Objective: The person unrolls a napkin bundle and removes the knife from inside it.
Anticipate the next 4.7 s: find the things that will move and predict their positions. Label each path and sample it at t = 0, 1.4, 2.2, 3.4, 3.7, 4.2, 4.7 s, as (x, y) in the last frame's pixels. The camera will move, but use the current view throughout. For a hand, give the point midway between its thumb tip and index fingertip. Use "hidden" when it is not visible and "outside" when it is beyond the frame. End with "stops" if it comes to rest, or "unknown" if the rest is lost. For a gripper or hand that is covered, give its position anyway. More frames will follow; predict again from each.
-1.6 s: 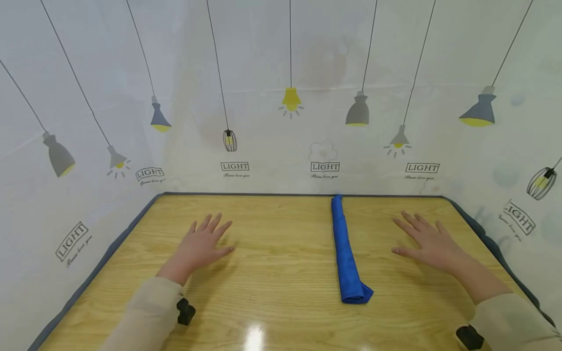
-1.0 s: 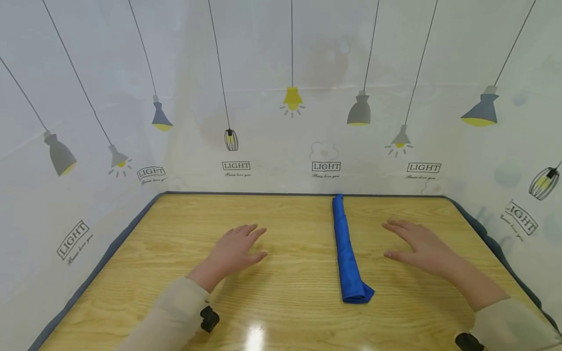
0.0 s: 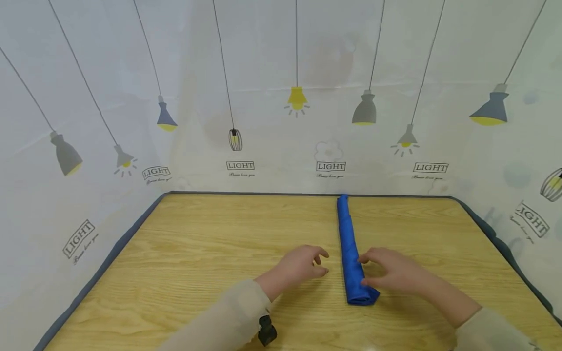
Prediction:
left hand: (326, 260) (339, 271) (341, 271) (352, 267) (356, 268) (354, 272) (354, 267)
right hand: (354, 267) (347, 271) (344, 274) (357, 271) (362, 273) (368, 273) (367, 270)

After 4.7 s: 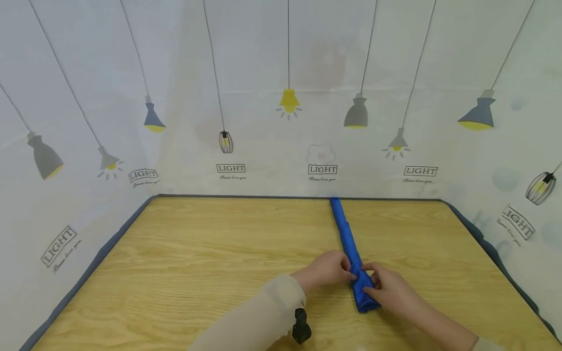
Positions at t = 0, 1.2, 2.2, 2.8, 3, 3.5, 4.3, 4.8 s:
blue cloth napkin: (352, 255) (351, 255) (354, 259) (359, 267) (358, 266) (364, 271) (365, 272) (360, 273)
left hand: (346, 271) (347, 273) (385, 264) (387, 270) (380, 271) (368, 276) (358, 281) (346, 282)
right hand: (359, 274) (358, 275) (388, 275) (405, 266) (396, 265) (379, 266) (374, 279) unknown

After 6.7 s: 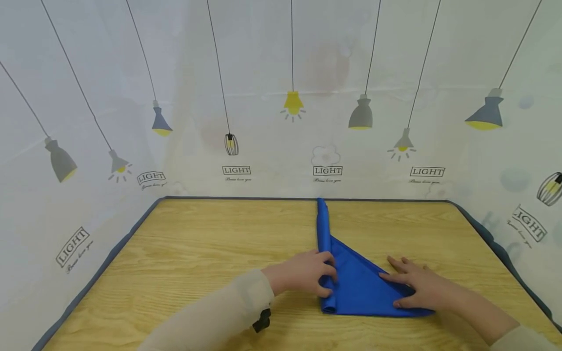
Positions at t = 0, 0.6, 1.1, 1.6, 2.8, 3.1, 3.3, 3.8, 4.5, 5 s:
blue cloth napkin: (353, 273) (351, 273) (349, 273) (345, 273) (338, 269) (336, 269) (334, 269) (329, 269) (325, 268) (322, 268)
left hand: (331, 282) (328, 284) (324, 280) (316, 279) (305, 282) (299, 280) (297, 279) (292, 280) (283, 277) (278, 279)

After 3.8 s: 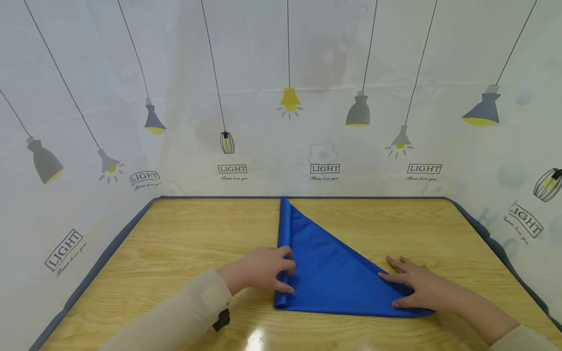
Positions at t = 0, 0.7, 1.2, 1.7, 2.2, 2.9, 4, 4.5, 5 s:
blue cloth napkin: (327, 267) (323, 266) (319, 266) (317, 267) (313, 267) (309, 267) (305, 267) stops
left hand: (290, 279) (281, 276) (276, 279) (272, 279) (265, 276) (258, 273) (247, 274) (243, 275) (239, 277)

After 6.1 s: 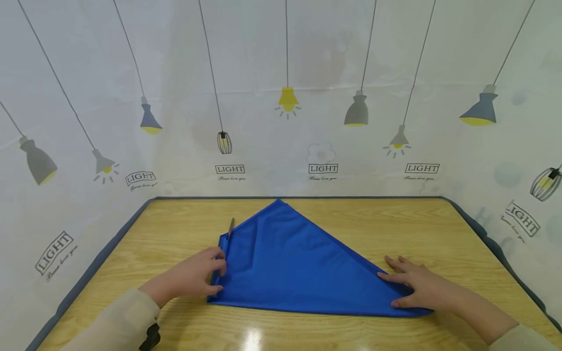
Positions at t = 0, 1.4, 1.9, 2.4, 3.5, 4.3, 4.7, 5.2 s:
iridescent table knife: (227, 242) (214, 245) (209, 248) (205, 250) (196, 255) (194, 256) (189, 257) (186, 256)
left hand: (226, 278) (213, 278) (209, 278) (207, 280) (196, 277) (194, 278) (193, 279) (188, 276)

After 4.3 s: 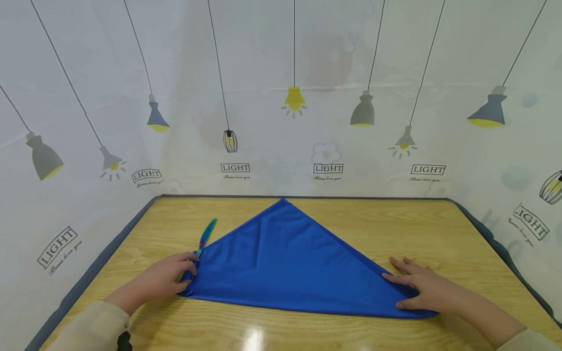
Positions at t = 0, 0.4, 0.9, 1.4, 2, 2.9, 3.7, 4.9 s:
left hand: (199, 275) (198, 276) (193, 274) (192, 272) (194, 278) (182, 277) (162, 278) (172, 266)

